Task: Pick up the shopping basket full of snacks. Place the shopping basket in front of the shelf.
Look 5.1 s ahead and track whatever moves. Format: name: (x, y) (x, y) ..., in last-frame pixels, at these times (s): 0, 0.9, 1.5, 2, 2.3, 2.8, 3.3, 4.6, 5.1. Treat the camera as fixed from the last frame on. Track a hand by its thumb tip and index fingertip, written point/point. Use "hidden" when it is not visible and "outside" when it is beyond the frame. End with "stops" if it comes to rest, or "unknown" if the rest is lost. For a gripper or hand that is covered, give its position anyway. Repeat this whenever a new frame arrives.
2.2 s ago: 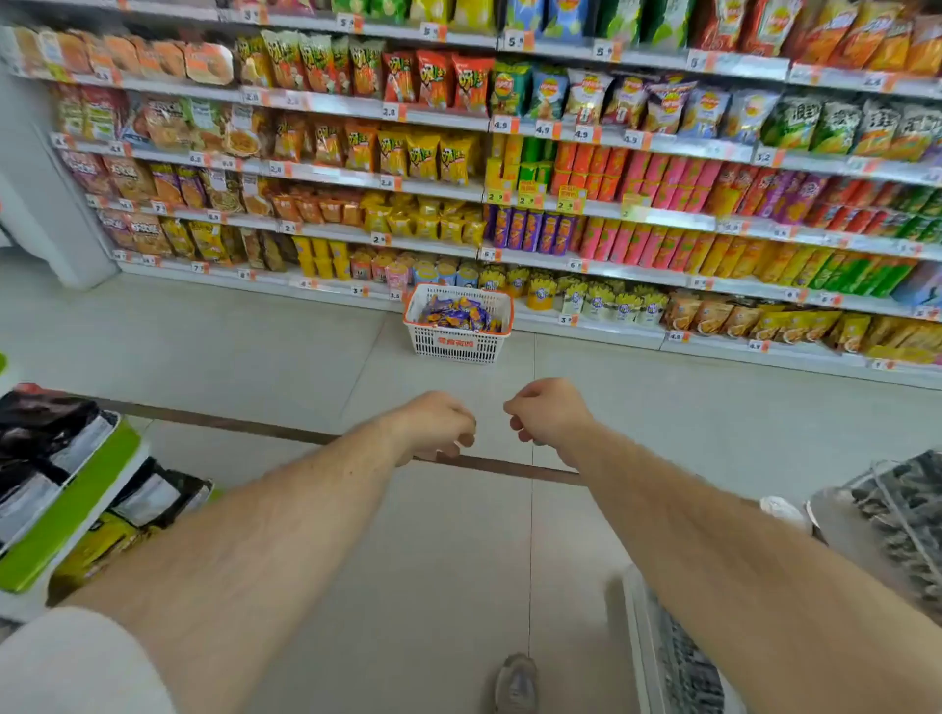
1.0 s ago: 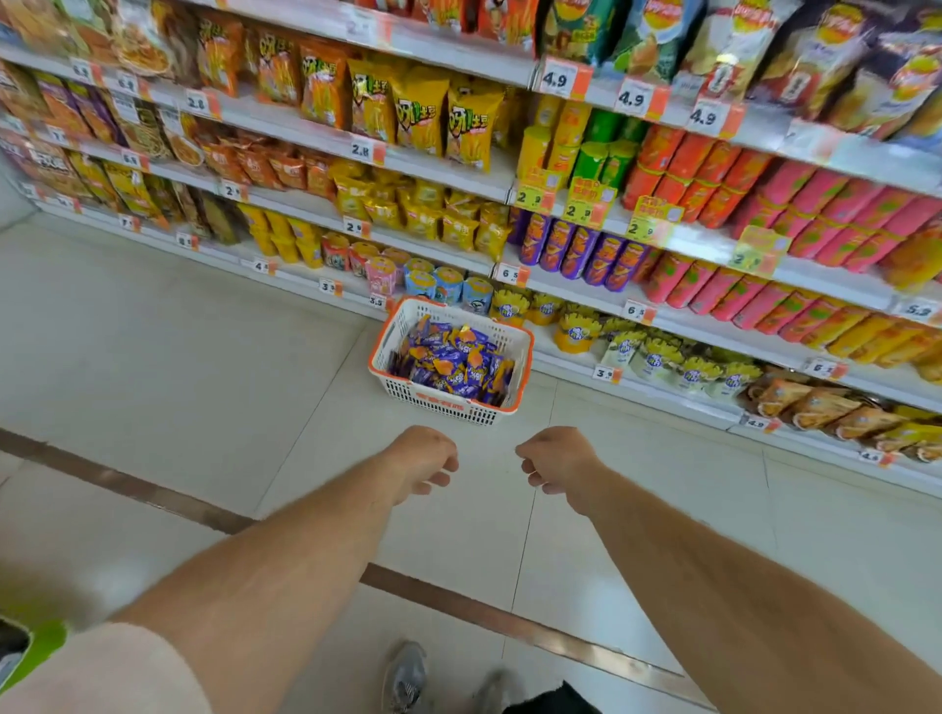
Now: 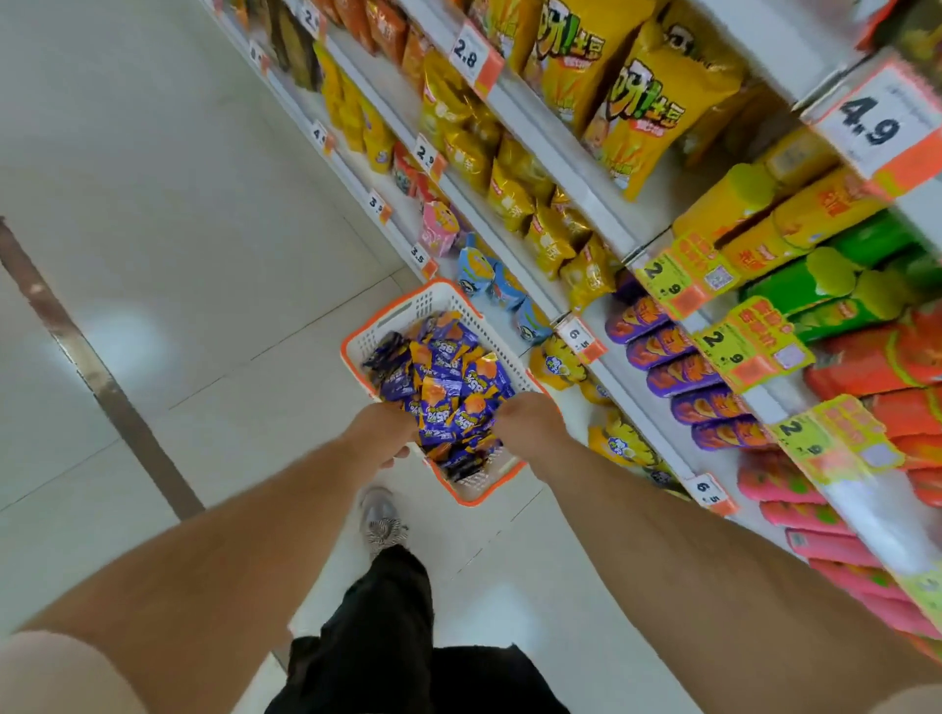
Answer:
white shopping basket with orange handles: (446, 392) (452, 398) (447, 408) (357, 466) (192, 568) outside outside hidden outside
left hand: (405, 426)/(413, 429) (424, 405)/(385, 417) (399, 417)/(391, 437) (250, 513)/(254, 540) outside outside unknown
right hand: (502, 420)/(497, 428) (481, 366)/(505, 340) (480, 365)/(497, 352) (373, 396)/(389, 386) (156, 483)/(191, 454) outside outside unknown

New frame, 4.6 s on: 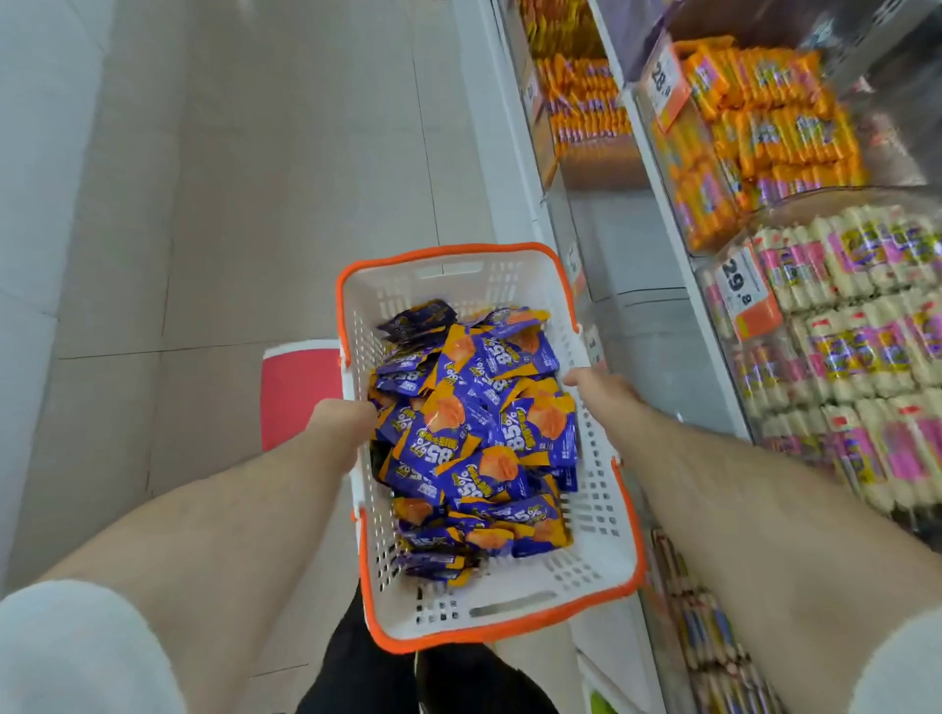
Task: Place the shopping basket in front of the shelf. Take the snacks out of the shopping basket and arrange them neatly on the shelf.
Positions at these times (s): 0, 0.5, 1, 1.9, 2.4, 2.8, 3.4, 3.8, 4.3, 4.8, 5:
white shopping basket with orange handles: (478, 445) (460, 373) (456, 359) (474, 361) stops
right hand: (561, 378)/(574, 389) (519, 324)/(531, 335) (502, 328)/(511, 339) (490, 320)/(498, 326) (489, 311)/(498, 318) (507, 236)/(509, 248) (449, 111)/(472, 138) (499, 142)/(520, 173) (568, 223)/(574, 246) (523, 282)/(518, 289) (516, 326)/(506, 324)

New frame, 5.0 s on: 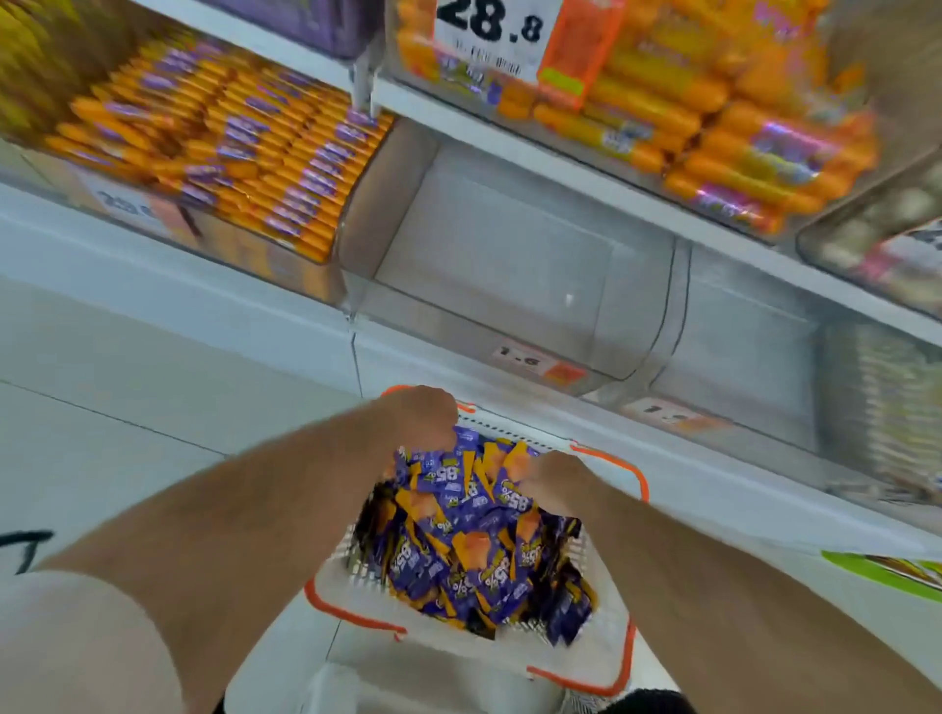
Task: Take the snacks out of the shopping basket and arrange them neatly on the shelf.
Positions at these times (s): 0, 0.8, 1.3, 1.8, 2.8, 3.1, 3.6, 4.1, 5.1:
purple and orange snack packet: hidden (529, 503) (533, 452) (651, 406) (745, 345) (775, 364) (734, 286) (682, 242) (679, 337)
left hand: (441, 433)/(428, 442) (493, 428)/(496, 415) (562, 442)/(551, 421) (681, 358)/(679, 359) (703, 370)/(713, 347) (721, 396)/(732, 367) (707, 326)/(688, 240) (677, 322)/(723, 293) (677, 381)/(721, 346)
right hand: (527, 473)/(527, 492) (545, 519)/(536, 510) (578, 471)/(564, 454) (647, 499)/(648, 459) (782, 375)/(773, 381) (821, 399)/(809, 399) (766, 290)/(771, 298) (704, 239)/(707, 247) (708, 311)/(697, 312)

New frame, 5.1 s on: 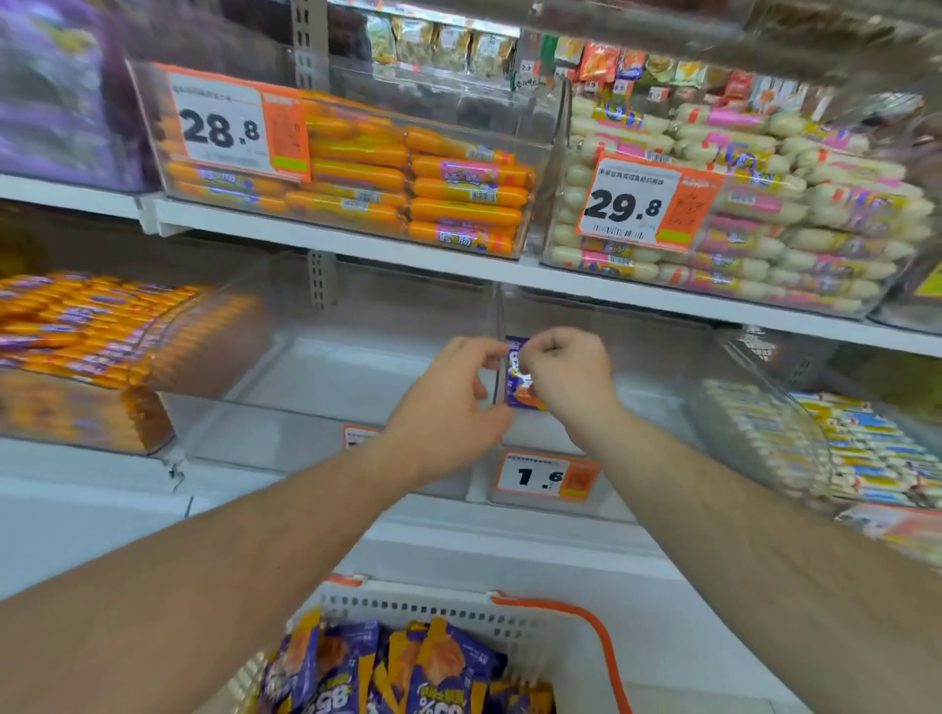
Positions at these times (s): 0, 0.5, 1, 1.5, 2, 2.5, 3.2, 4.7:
purple and orange snack packet: hidden (416, 701) (416, 701) (444, 671) (457, 579) (556, 469) (535, 393) (536, 347)
left hand: (503, 404)/(519, 352) (399, 599)/(428, 590) (403, 612)/(421, 600) (402, 598)/(416, 575) (451, 544)/(437, 498) (509, 413)/(499, 406) (512, 373)/(494, 397) (514, 373)/(493, 384)
right hand: (527, 356)/(517, 359) (440, 594)/(440, 614) outside/(400, 659) (482, 645)/(491, 647) (484, 560)/(479, 569) (565, 459)/(559, 466) (525, 394)/(539, 396) (524, 350)/(540, 350)

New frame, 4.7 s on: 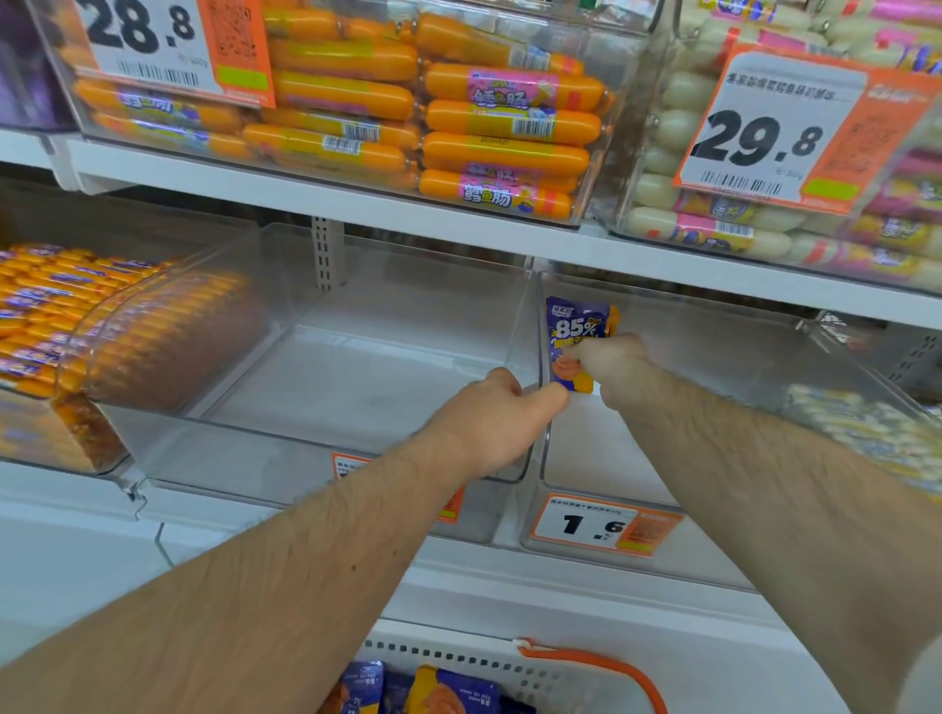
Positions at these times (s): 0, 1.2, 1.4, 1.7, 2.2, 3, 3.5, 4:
purple and orange snack packet: (449, 693) (449, 693) (449, 693) (459, 705) (475, 679) (516, 528) (645, 362) (573, 346)
left hand: (559, 384)/(528, 394) (487, 573)/(501, 552) (408, 665)/(426, 641) (386, 685)/(409, 648) (406, 709)/(426, 637) (478, 593)/(493, 577) (590, 365)/(528, 322) (589, 388)/(557, 343)
right hand: (564, 346)/(584, 345) (526, 490)/(515, 490) (461, 634)/(451, 637) outside outside (538, 580)/(534, 589) (676, 364)/(698, 367) (559, 348)/(581, 354)

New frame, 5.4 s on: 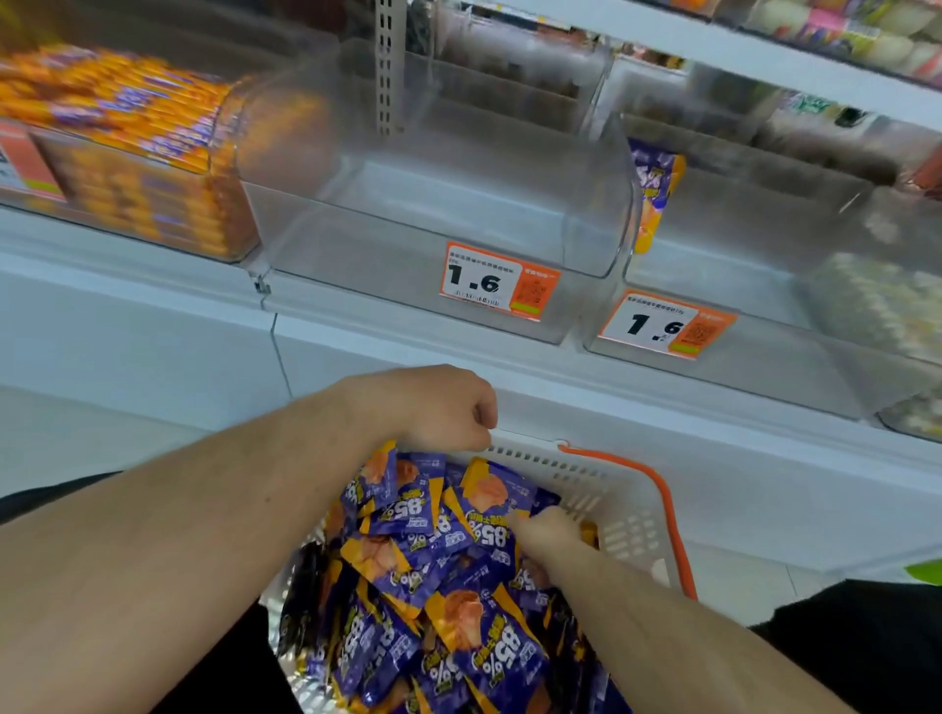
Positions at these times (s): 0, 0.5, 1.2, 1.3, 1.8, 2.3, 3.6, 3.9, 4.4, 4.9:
purple and orange snack packet: (490, 512) (505, 497) (560, 407) (576, 396) (737, 245) (645, 212) (642, 264) stops
purple and orange snack packet: (487, 642) (487, 642) (487, 642) (487, 642) (487, 642) (487, 642) (487, 642) (487, 642) (487, 644) (579, 510)
left hand: (489, 430)/(495, 418) (489, 434)/(499, 419) (558, 397)/(562, 393) (573, 387)/(587, 380) (644, 196)/(600, 184) (640, 226)/(586, 262) (555, 353)/(554, 343) (491, 444)/(486, 444) (495, 457)/(473, 454) (517, 487)/(514, 459)
right hand: (506, 513)/(524, 544) (542, 507)/(541, 502) (606, 381)/(600, 360) (618, 376)/(617, 372) (791, 222)/(818, 230) (659, 189)/(678, 195) (590, 325)/(589, 329) (510, 488)/(530, 493) (471, 612)/(508, 574) (523, 500)/(557, 478)

